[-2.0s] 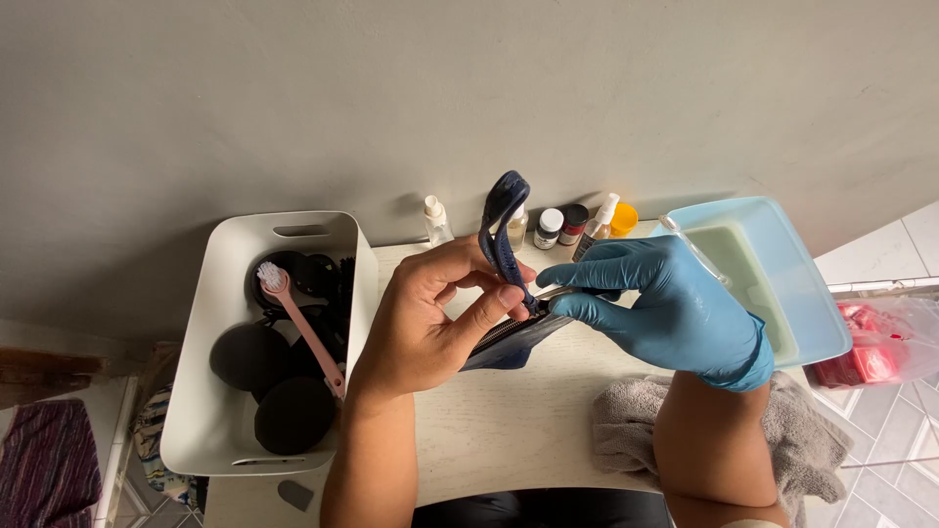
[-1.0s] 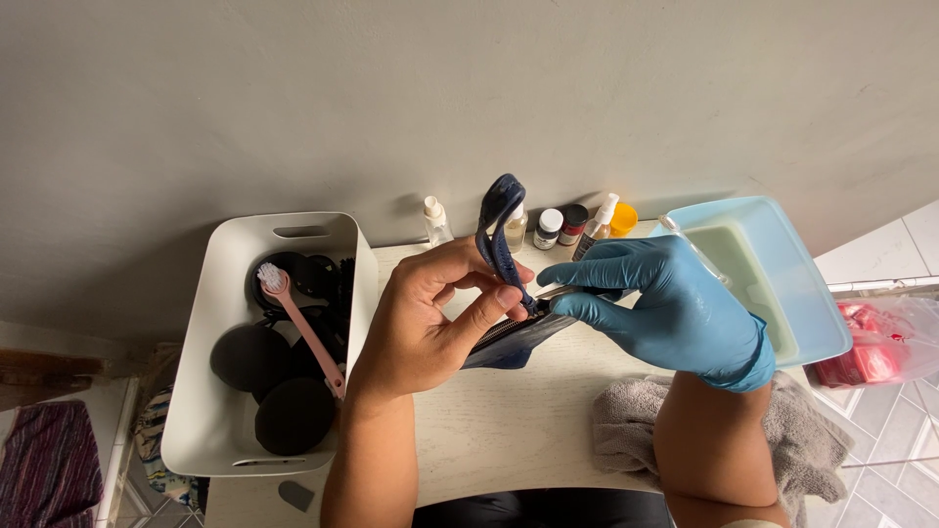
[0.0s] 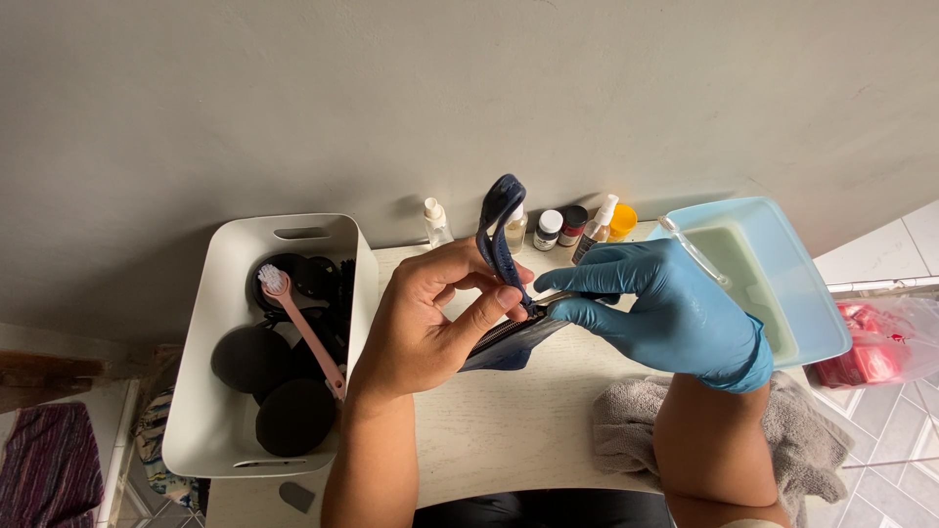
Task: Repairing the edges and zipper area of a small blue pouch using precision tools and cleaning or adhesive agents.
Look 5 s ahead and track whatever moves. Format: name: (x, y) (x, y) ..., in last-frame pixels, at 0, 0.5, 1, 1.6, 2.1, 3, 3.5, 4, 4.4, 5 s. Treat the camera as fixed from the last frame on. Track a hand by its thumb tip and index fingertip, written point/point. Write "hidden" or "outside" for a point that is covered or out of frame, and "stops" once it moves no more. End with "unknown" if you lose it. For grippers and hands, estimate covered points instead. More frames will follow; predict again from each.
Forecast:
navy blue zip pouch with wrist strap: (514, 339) (515, 335) (521, 315) (529, 342) (517, 370) (523, 364) (523, 363) (514, 363) (516, 364) (545, 359)
small black-handled thread snips: (578, 296) (589, 279) (609, 258) (606, 270) (573, 287) (567, 287) (594, 293) (579, 296) stops
left hand: (517, 288)/(523, 291) (514, 290)/(525, 287) (485, 277)/(504, 279) (461, 275)/(488, 289) (476, 285)/(493, 303) (500, 298)/(501, 283) (504, 299)/(504, 279) (499, 294)/(499, 271) (499, 295)/(494, 276) (515, 292)/(499, 287)
right hand: (553, 307)/(535, 287) (561, 293)/(549, 267) (587, 270)/(567, 223) (577, 283)/(556, 237) (532, 323)/(513, 284) (542, 325)/(524, 285) (582, 316)/(562, 270) (568, 318)/(544, 276) (565, 322)/(552, 277) (566, 318)/(556, 286)

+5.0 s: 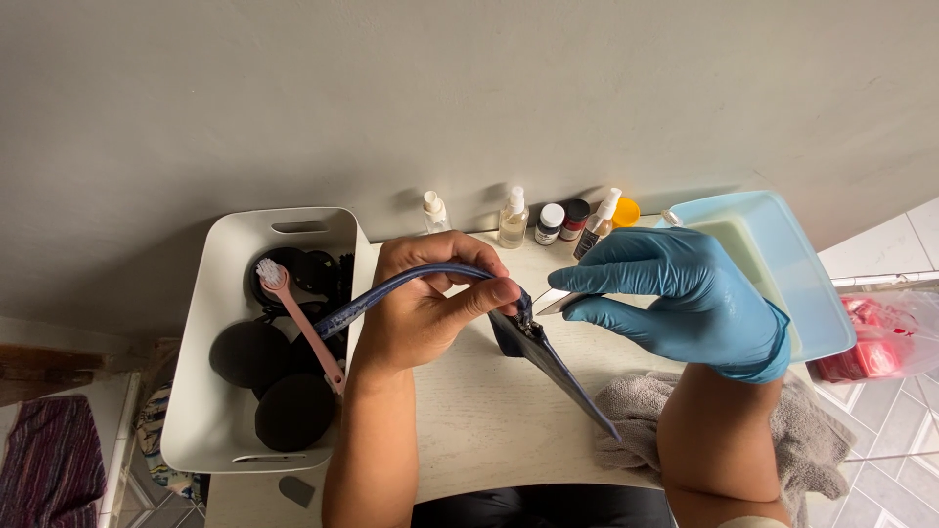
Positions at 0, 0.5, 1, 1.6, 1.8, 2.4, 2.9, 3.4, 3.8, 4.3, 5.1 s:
navy blue zip pouch with wrist strap: (546, 358) (542, 342) (540, 344) (539, 360) (536, 370) (516, 329) (517, 360) (539, 404) (514, 403) (513, 393) (500, 403)
small black-handled thread snips: (577, 298) (568, 297) (563, 299) (596, 273) (601, 278) (606, 323) (628, 301) (624, 334) (612, 333) (616, 312) (625, 251)
left hand: (516, 289)/(500, 284) (516, 282)/(496, 289) (514, 284)/(494, 300) (502, 280)/(487, 285) (495, 283)/(487, 291) (481, 275)/(470, 277) (462, 267)/(478, 256) (531, 341)/(570, 242) (541, 345)/(562, 269) (516, 340)/(507, 326) (525, 339)/(508, 339)
right hand: (568, 316)/(557, 283) (560, 311)/(549, 287) (563, 299)/(541, 299) (584, 292)/(564, 256) (576, 305)/(556, 261) (590, 310)/(533, 312) (594, 285)/(559, 283) (571, 324)/(540, 326) (557, 323)/(526, 317) (622, 353)/(559, 287) (603, 273)/(581, 215)

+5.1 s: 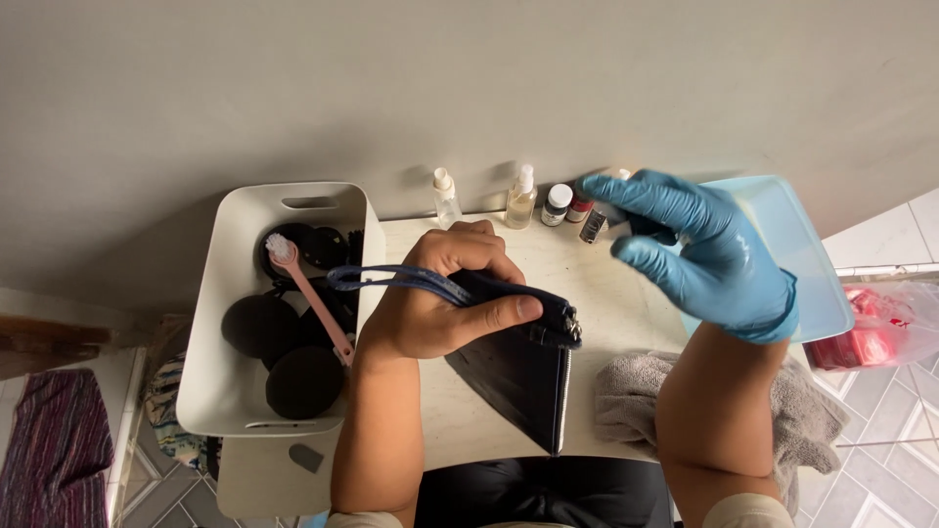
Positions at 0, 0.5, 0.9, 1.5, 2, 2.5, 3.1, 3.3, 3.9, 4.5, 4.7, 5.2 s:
navy blue zip pouch with wrist strap: (514, 367) (480, 348) (482, 361) (495, 332) stops
small black-handled thread snips: (638, 223) (559, 172) (559, 254) (556, 261) (556, 264) (553, 266) (548, 265) (547, 265) (549, 267) stops
left hand: (540, 306)/(522, 306) (507, 266)/(514, 263) (523, 292)/(527, 278) (517, 263)/(513, 258) (519, 263)/(516, 259) (515, 263)/(511, 260) (511, 266)/(507, 259) (509, 266)/(505, 261) (510, 269)/(506, 263) (513, 269)/(509, 264) stops
right hand: (617, 244)/(596, 187) (544, 188)/(533, 176) (551, 262)/(542, 250) (534, 272)/(532, 251) (534, 270)/(531, 255) (531, 270)/(527, 255) (526, 270)/(523, 259) (526, 271)/(524, 259) (522, 273)/(519, 265) (531, 273)/(528, 262) stops

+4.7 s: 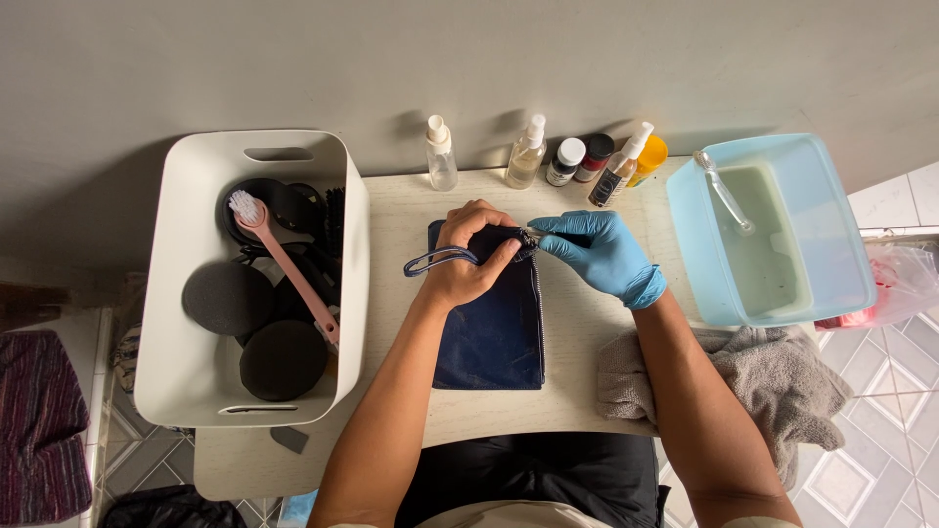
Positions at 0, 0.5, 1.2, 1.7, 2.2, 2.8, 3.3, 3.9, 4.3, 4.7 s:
small black-handled thread snips: (559, 236) (562, 236) (565, 238) (567, 238) (576, 223) (575, 221) (566, 228) (561, 236) stops
left hand: (518, 239)/(514, 233) (522, 242)/(519, 234) (522, 241)/(520, 232) (523, 241)/(520, 233) (523, 241)/(520, 233) (532, 249)/(529, 239) (512, 229)/(509, 213) (523, 233)/(524, 219) stops
right hand: (535, 242)/(530, 231) (539, 242)/(534, 229) (538, 244)/(533, 233) (542, 242)/(535, 235) (554, 217)/(547, 214) (542, 223)/(540, 228) (547, 232)/(548, 218) (537, 241)/(539, 222) stops

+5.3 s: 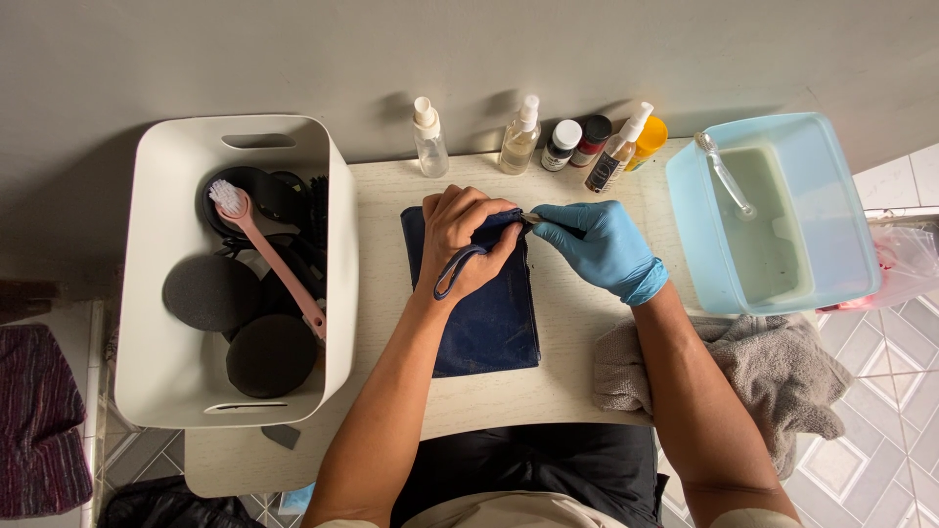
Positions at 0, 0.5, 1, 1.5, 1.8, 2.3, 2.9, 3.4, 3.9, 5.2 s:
small black-handled thread snips: (555, 224) (561, 213) (563, 227) (563, 226) (566, 229) (565, 229) (565, 229) (573, 209) stops
left hand: (516, 223)/(519, 210) (518, 225)/(518, 215) (524, 234)/(524, 224) (525, 235)/(525, 225) (525, 237)/(526, 226) (527, 237)/(525, 228) (526, 239)/(524, 227) (524, 229)/(525, 198) (536, 263)/(527, 197) (486, 237)/(465, 213)
right hand: (533, 227)/(529, 209) (541, 213)/(538, 197) (542, 228)/(536, 211) (543, 232)/(536, 217) (539, 234)/(531, 218) (541, 234)/(533, 219) (540, 233)/(533, 220) (552, 207)/(551, 192) (548, 206)/(551, 187) (550, 209)/(553, 200)

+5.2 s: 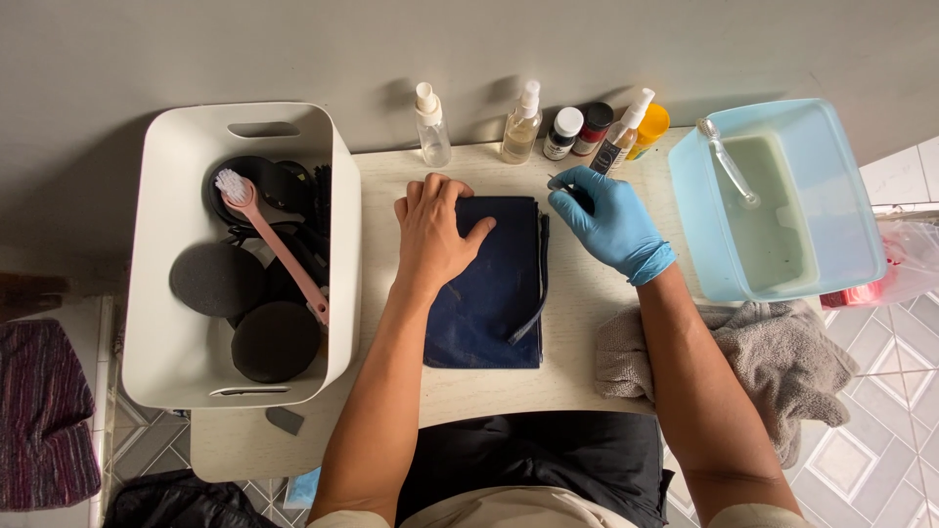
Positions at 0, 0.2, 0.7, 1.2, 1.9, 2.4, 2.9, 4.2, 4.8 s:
navy blue zip pouch with wrist strap: (484, 283) (486, 289) (495, 280) (508, 259) (509, 269) (510, 273) (513, 273) (545, 276) (499, 227)
small black-handled thread snips: (574, 191) (571, 198) (578, 205) (593, 185) (578, 193) (576, 194) (573, 194) (549, 224) (625, 147)
left hand: (488, 225)/(467, 201) (494, 224)/(480, 210) (511, 213)/(481, 179) (476, 193)/(484, 184) (491, 213)/(504, 190) (487, 215)/(502, 191) (489, 217)/(505, 182) (531, 246)/(495, 161) (428, 182)/(405, 187)
right hand: (552, 196)/(555, 187) (545, 213)/(551, 194) (550, 212)/(548, 200) (570, 194)/(571, 182) (562, 198)/(560, 192) (560, 200)/(559, 190) (558, 200)/(555, 191) (522, 240)/(510, 202) (624, 155)/(625, 133)

